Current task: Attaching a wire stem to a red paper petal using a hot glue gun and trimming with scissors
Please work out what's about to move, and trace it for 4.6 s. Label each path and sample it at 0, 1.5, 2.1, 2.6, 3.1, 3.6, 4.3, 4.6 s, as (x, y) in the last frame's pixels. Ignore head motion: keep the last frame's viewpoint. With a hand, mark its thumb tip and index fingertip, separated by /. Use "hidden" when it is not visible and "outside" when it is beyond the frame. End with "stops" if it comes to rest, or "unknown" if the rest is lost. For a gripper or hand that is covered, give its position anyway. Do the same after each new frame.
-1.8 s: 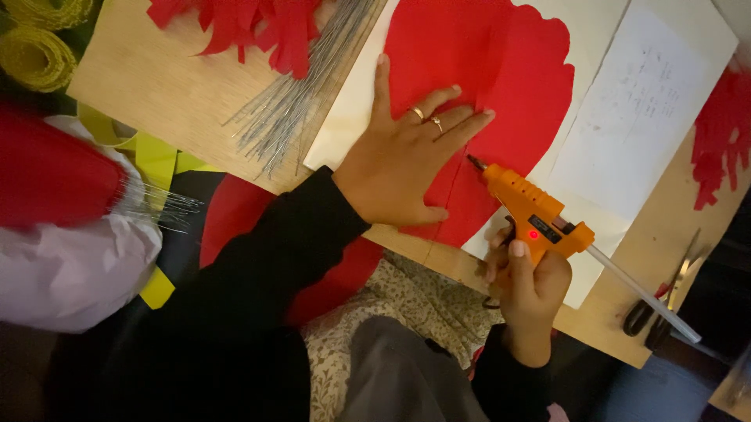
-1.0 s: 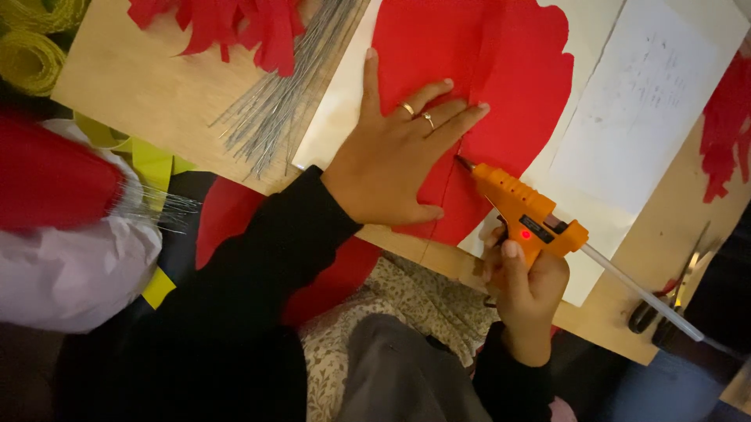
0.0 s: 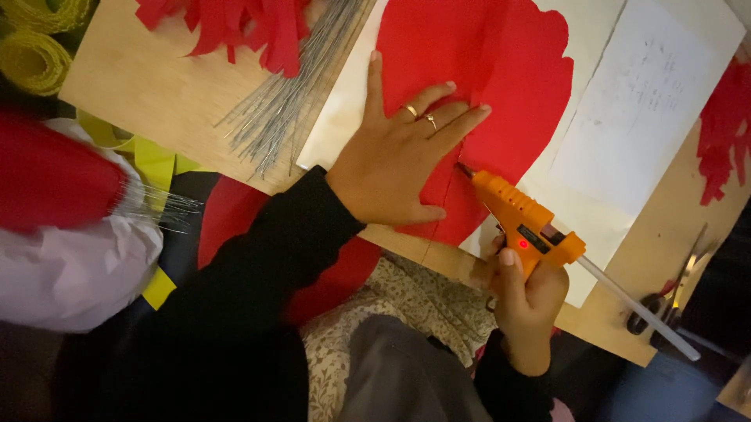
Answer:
orange hot glue gun: (526, 224) (522, 233) (521, 235) (517, 238) (518, 236) (519, 241) (519, 246) (517, 249)
right hand: (512, 249)/(495, 245) (506, 256)/(492, 254) (507, 257)/(491, 260) (501, 260)/(498, 249) (502, 260)/(498, 252) (503, 265)/(506, 248) (501, 268)/(500, 263) (502, 270)/(498, 259)

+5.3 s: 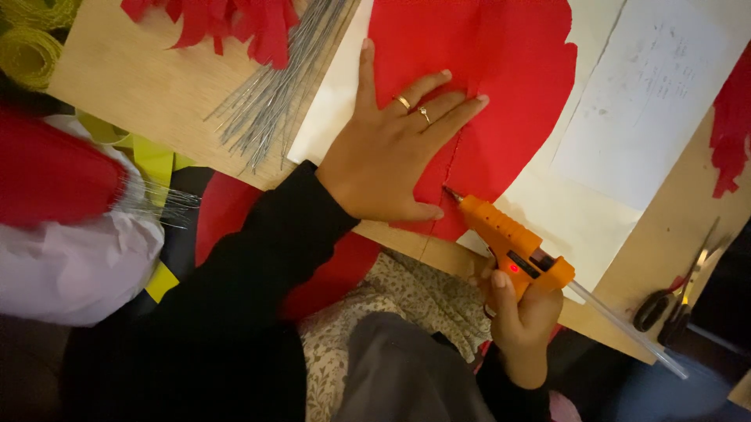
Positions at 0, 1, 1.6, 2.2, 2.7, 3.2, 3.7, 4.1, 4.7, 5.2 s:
orange hot glue gun: (515, 247) (518, 252) (514, 255) (514, 259) (671, 184) (650, 183) stops
narrow red paper strip: (478, 49) (478, 49) (478, 49) (478, 49) (478, 49) (478, 49) (480, 104) (472, 203) (448, 198) (445, 195)
left hand: (445, 215)/(483, 96) (443, 223)/(484, 97) (445, 227)/(481, 98) (448, 231)/(481, 99) (435, 225)/(482, 97) (445, 232)/(485, 83) (440, 229)/(470, 76) (452, 228)/(469, 74) (455, 219)/(467, 97) (443, 215)/(468, 101)
right hand: (502, 271)/(490, 279) (505, 277)/(502, 294) (501, 281)/(497, 288) (501, 284)/(499, 298) (673, 218)/(635, 194) (512, 133)/(516, 116) (467, 138)/(486, 123) (461, 197)/(461, 181) (427, 227)/(438, 210) (408, 247)/(431, 214)

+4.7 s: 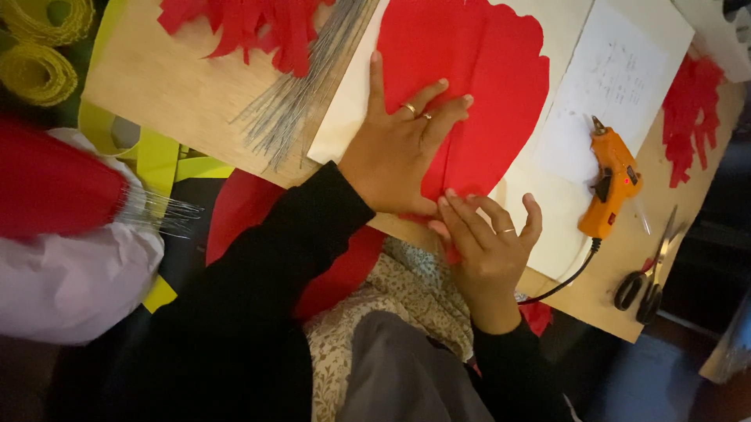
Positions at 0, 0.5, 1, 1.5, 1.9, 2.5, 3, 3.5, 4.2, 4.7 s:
narrow red paper strip: (452, 188) (449, 184) (447, 195) (447, 191) (449, 193) (448, 189) (452, 186) (459, 189) (472, 162) (454, 157)
left hand: (457, 209)/(465, 99) (446, 205)/(464, 103) (453, 192)/(468, 101) (451, 200)/(475, 93) (450, 203)/(469, 102) (452, 201)/(472, 102) (450, 200)/(479, 86) (440, 191)/(462, 156) (441, 197)/(459, 160) (439, 192)/(473, 181)
right hand: (433, 216)/(443, 199) (416, 234)/(437, 202) (462, 282)/(446, 234) (453, 211)/(453, 161) (461, 177)/(460, 138) (459, 182)/(452, 164) (456, 219)/(450, 168) (482, 267)/(491, 243) (496, 143)/(495, 141) (440, 274)/(438, 273)

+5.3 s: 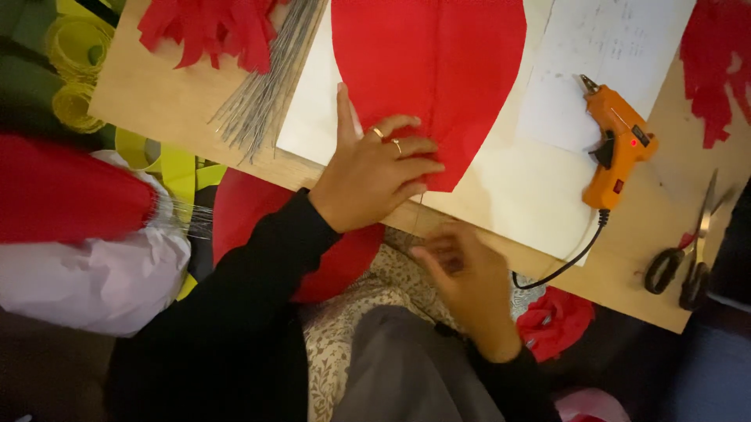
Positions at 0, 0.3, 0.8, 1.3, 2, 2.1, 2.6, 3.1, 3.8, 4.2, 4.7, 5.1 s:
orange hot glue gun: (620, 136) (620, 136) (641, 139) (564, 182) (489, 177) (490, 177) (491, 180) (493, 185) (489, 183) (488, 184) (499, 197) (494, 198)
narrow red paper strip: (422, 129) (420, 116) (415, 110) (409, 110) (406, 95) (405, 95) stops
left hand: (430, 183)/(438, 169) (429, 191)/(440, 142) (420, 189)/(432, 131) (419, 191)/(427, 125) (417, 186)/(423, 116) (417, 188)/(424, 116) (417, 188)/(423, 115) (416, 189)/(423, 115) (415, 185)/(424, 113) (417, 186)/(424, 112) (411, 186)/(425, 113) (411, 195)/(425, 113)
right hand: (410, 254)/(429, 238) (630, 186)/(634, 191) (622, 190)/(614, 171) (535, 247)/(535, 205) (486, 214)/(482, 198) (485, 214)/(481, 208) (486, 219)/(482, 222) (487, 220)/(485, 220) (482, 217)/(477, 218) (481, 217)/(475, 229) (488, 230)/(486, 244) (483, 229)/(488, 239)

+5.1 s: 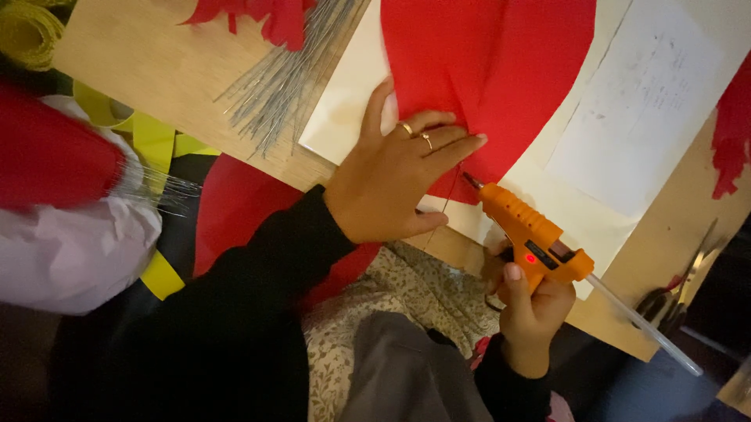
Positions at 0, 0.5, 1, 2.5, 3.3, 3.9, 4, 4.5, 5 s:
orange hot glue gun: (535, 238) (533, 239) (532, 238) (525, 242) (522, 244) (525, 248) stops
right hand: (513, 265)/(513, 273) (511, 264)/(510, 251) (508, 262)/(500, 253) (507, 263)/(500, 258) (506, 266)/(510, 253) (506, 271)/(507, 261) (505, 271)/(495, 263) (508, 272)/(498, 267) (507, 274)/(496, 269)

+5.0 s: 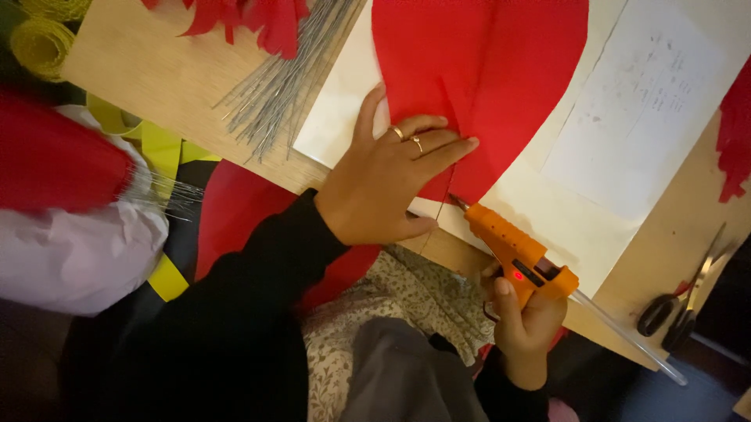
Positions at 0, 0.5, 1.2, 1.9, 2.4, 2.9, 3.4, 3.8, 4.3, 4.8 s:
orange hot glue gun: (520, 254) (518, 258) (513, 257) (513, 259) (525, 262) (653, 172) (636, 184) stops
narrow red paper strip: (449, 104) (449, 104) (450, 105) (450, 105) (449, 104) (451, 111) (466, 141) (458, 172) (455, 183) (453, 184)
left hand: (439, 228)/(475, 140) (438, 227)/(475, 141) (440, 226)/(476, 140) (439, 229)/(476, 141) (440, 227)/(475, 141) (435, 230)/(481, 135) (437, 233)/(469, 114) (434, 230)/(465, 126) (438, 217)/(464, 147) (438, 215)/(460, 160)
right hand: (502, 278)/(492, 273) (501, 277)/(491, 273) (496, 279)/(483, 280) (497, 279)/(485, 280) (508, 287)/(519, 260) (644, 194)/(605, 219) (451, 152)/(472, 148) (464, 180)/(471, 177) (442, 223)/(447, 223) (436, 236)/(435, 224)

